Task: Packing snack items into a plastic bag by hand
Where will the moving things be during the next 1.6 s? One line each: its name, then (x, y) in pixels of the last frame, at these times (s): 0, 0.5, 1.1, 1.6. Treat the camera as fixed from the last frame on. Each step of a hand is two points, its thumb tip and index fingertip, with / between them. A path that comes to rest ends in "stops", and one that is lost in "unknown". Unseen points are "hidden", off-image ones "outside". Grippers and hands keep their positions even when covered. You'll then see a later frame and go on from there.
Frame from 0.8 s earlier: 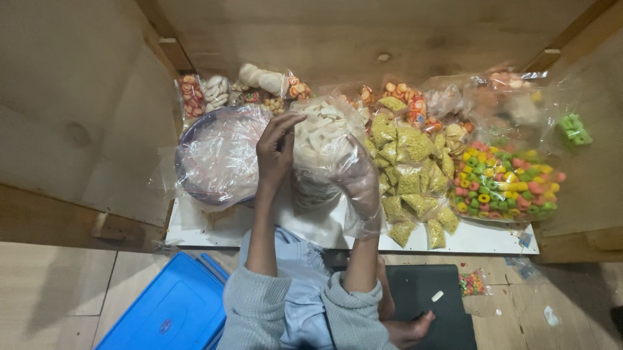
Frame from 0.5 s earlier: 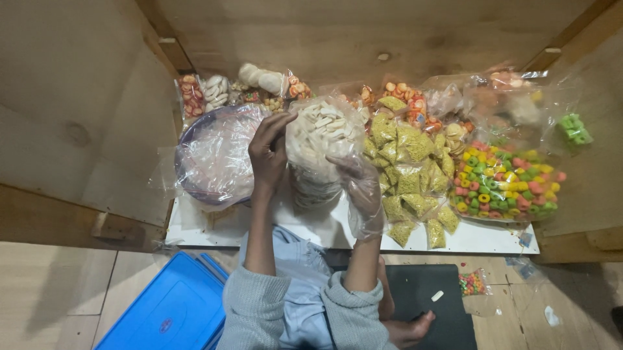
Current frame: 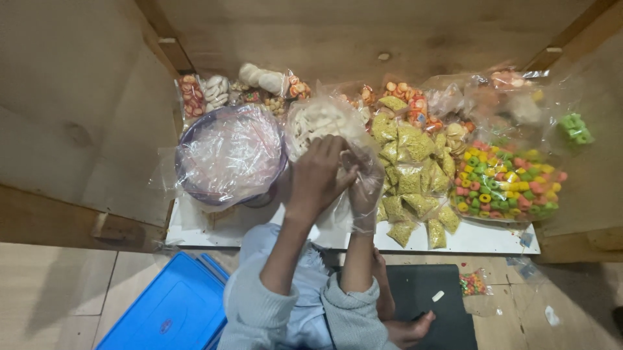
left hand: (353, 173)/(343, 150) (357, 159)/(353, 168) (335, 153)/(333, 155) (319, 147)/(317, 146)

